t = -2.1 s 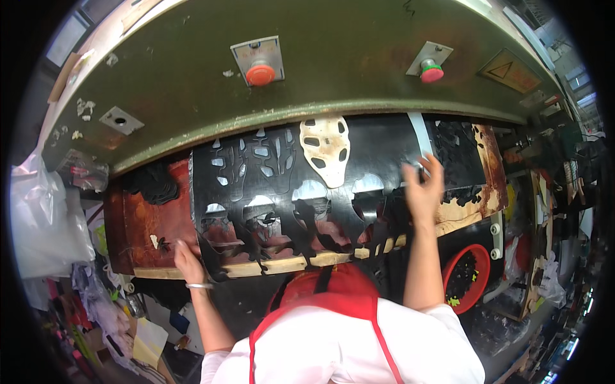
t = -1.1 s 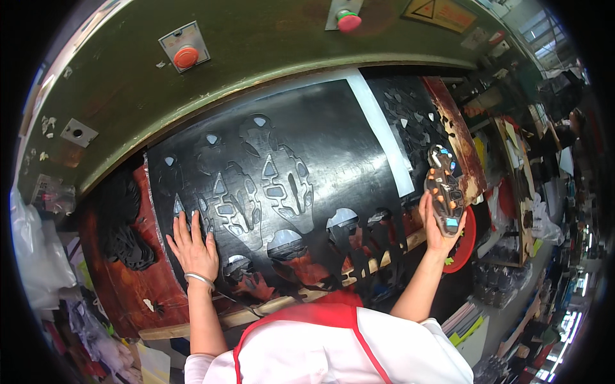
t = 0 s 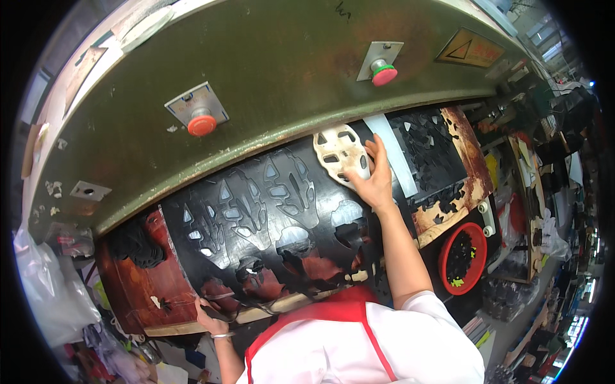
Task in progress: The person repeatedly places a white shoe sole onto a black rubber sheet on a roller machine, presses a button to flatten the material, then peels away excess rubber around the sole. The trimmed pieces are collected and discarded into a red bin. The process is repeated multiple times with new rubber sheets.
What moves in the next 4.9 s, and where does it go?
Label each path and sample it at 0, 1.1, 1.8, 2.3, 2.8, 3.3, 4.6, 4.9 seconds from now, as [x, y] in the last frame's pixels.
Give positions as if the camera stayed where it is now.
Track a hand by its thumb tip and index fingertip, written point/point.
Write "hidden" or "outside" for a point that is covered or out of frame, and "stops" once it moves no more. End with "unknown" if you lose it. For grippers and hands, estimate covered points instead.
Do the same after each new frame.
white sole-shaped cutting die: [339, 149] hidden [361, 202] [385, 219] [434, 202] [459, 220] stops
black rubber sheet with cutouts: [279, 221] [283, 175] [316, 265] [316, 265] [316, 265] [316, 265] [309, 287] [310, 283]
bunch of black cut rubber pieces: hidden hidden hidden hidden hidden [373, 237] [325, 286] [195, 158]
red-brown wooden sliding table: [293, 226] [291, 182] [294, 233] stops
left hand: [203, 297]/[203, 293] [171, 248]/[171, 240] [187, 306]/[186, 300] [378, 283]/[382, 273] [383, 282]/[389, 271] [371, 245]/[377, 242] [321, 290]/[324, 287] [100, 118]/[115, 108]
right hand: [344, 171]/[376, 136] [376, 152]/[374, 162] [366, 240]/[392, 204] [399, 251]/[405, 200] [436, 236]/[446, 209] [394, 271]/[402, 270] [367, 308]/[363, 308] [366, 301]/[369, 292]

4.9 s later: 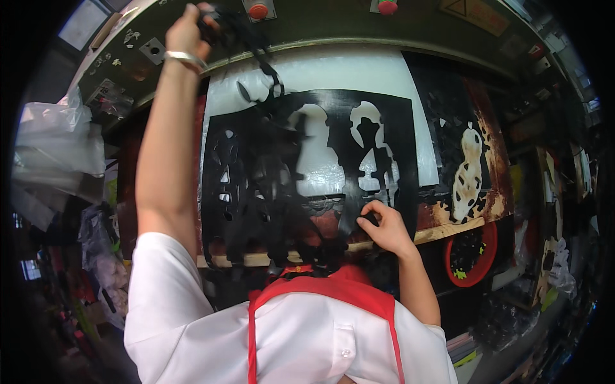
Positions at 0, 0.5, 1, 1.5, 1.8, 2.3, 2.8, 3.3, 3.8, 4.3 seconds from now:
black rubber sheet with cutouts: [309, 187] [305, 188] [290, 182] [294, 183] [295, 180] [288, 189] [271, 184] [277, 179] stops
bunch of black cut rubber pieces: [245, 53] [266, 148] [281, 172] [242, 141] [272, 164] [131, 118] [238, 174] [229, 165] [239, 160] [240, 162]
left hand: [187, 7]/[200, 4] [278, 198]/[284, 190] [270, 178]/[278, 181] [206, 133]/[217, 133] [239, 159]/[251, 161] [107, 66]/[123, 58] [226, 203]/[228, 198] [204, 182]/[218, 180] [229, 188]/[240, 181] [233, 193]/[240, 187]
right hand: [361, 223]/[365, 215] [299, 229]/[298, 230] [305, 220]/[310, 214] [267, 219]/[285, 213] [277, 182]/[278, 193] [255, 221]/[268, 226] [247, 232]/[248, 233] [213, 213]/[234, 202] [240, 195]/[255, 195] [247, 203]/[255, 203]

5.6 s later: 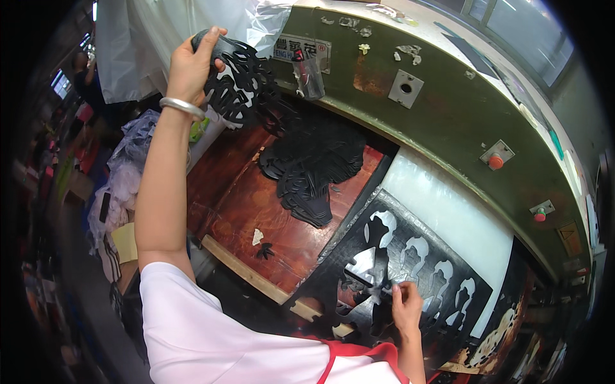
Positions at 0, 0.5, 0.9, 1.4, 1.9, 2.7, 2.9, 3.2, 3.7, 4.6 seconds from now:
black rubber sheet with cutouts: [396, 280] [392, 280] [394, 281] [384, 271] [374, 363] [121, 334] [151, 316] stops
bunch of black cut rubber pieces: [240, 82] [307, 183] stops
left hand: [218, 29]/[226, 35] [284, 94]/[278, 83] [328, 230]/[333, 211] [329, 252]/[323, 245] [433, 338]/[429, 336] outside outside outside [339, 377]/[337, 376] outside
right hand: [396, 287]/[401, 287] [440, 315]/[439, 317] [460, 343]/[461, 345] [442, 350]/[439, 349] outside [96, 327]/[97, 323] [204, 325]/[202, 320] [227, 357]/[226, 352] [230, 379]/[229, 376] outside

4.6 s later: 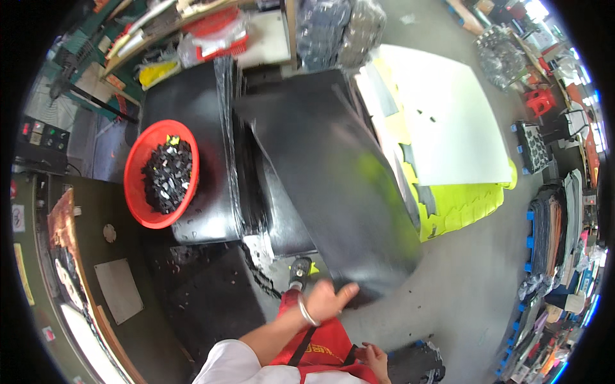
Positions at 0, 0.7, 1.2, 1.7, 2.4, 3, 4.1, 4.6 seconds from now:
white sole-shaped cutting die: [68, 281] [68, 281] [68, 281] [68, 281] [68, 277] [69, 276] [119, 380] [116, 378]
black rubber sheet: [336, 187] outside outside [136, 370] [120, 357] [111, 348] [108, 360] [107, 358]
red-brown wooden sliding table: [86, 307] [86, 307] [86, 307] [86, 307] [86, 307] [86, 307] [86, 307] [138, 361]
left hand: [355, 287]/[344, 285] outside outside outside outside [122, 374]/[116, 374] outside outside
right hand: [368, 348]/[362, 346] outside unknown

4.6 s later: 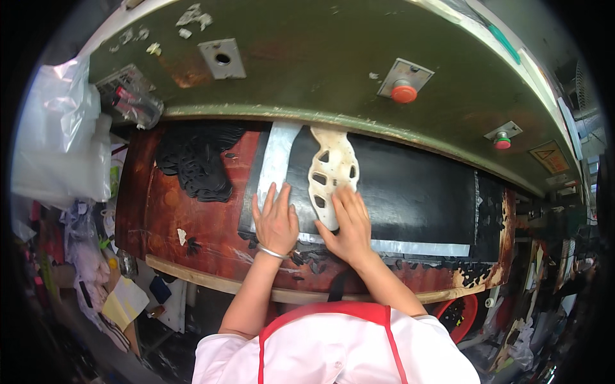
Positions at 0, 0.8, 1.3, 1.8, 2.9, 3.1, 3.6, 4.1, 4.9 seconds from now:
white sole-shaped cutting die: [332, 171] [328, 144] [328, 144] [326, 177] [455, 281] [394, 213] [374, 187] [373, 159] [373, 159]
red-brown wooden sliding table: [332, 211] [343, 196] [340, 196] [338, 223] [338, 223] [338, 223] [338, 223] [341, 211] [352, 191]
left hand: [290, 209]/[286, 187] [292, 192]/[291, 189] [294, 231]/[289, 233] [288, 226]/[287, 207] [273, 239]/[274, 220] [276, 241]/[276, 223] [279, 231]/[280, 213] [283, 176]/[285, 160] [300, 199]/[297, 202]
right hand: [325, 222]/[340, 196] [458, 172]/[488, 165] [387, 237]/[387, 226] [311, 231]/[339, 190] [429, 326]/[443, 295] [380, 275]/[408, 249] [360, 253]/[373, 237] [471, 181]/[493, 178] [425, 210]/[430, 204]

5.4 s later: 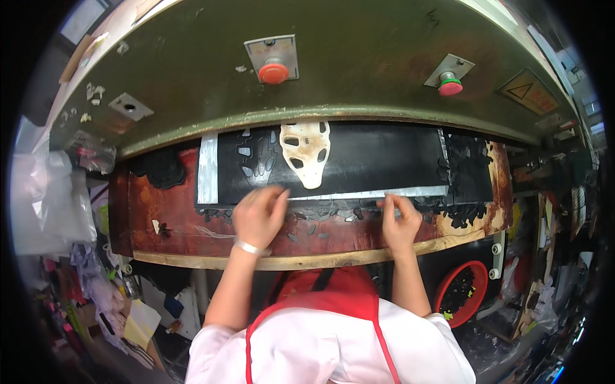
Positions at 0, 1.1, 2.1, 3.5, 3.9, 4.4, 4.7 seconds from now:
white sole-shaped cutting die: [306, 149] [336, 195] [349, 135] [342, 177] [417, 209] [395, 165] [386, 144]
red-brown wooden sliding table: [317, 197] [317, 197] [313, 191] [321, 221] [321, 221] [321, 221] [317, 201]
left hand: [286, 196]/[279, 195] [270, 261]/[262, 238] [267, 215]/[265, 202] [265, 238]/[263, 215] [261, 256]/[259, 232] [261, 224]/[260, 201] [252, 203]/[249, 186]
right hand: [385, 199]/[383, 198] [337, 251]/[363, 199] [436, 83]/[479, 88] [330, 229]/[360, 190] [393, 261]/[433, 232] [375, 206]/[409, 178] [420, 130]/[452, 123]

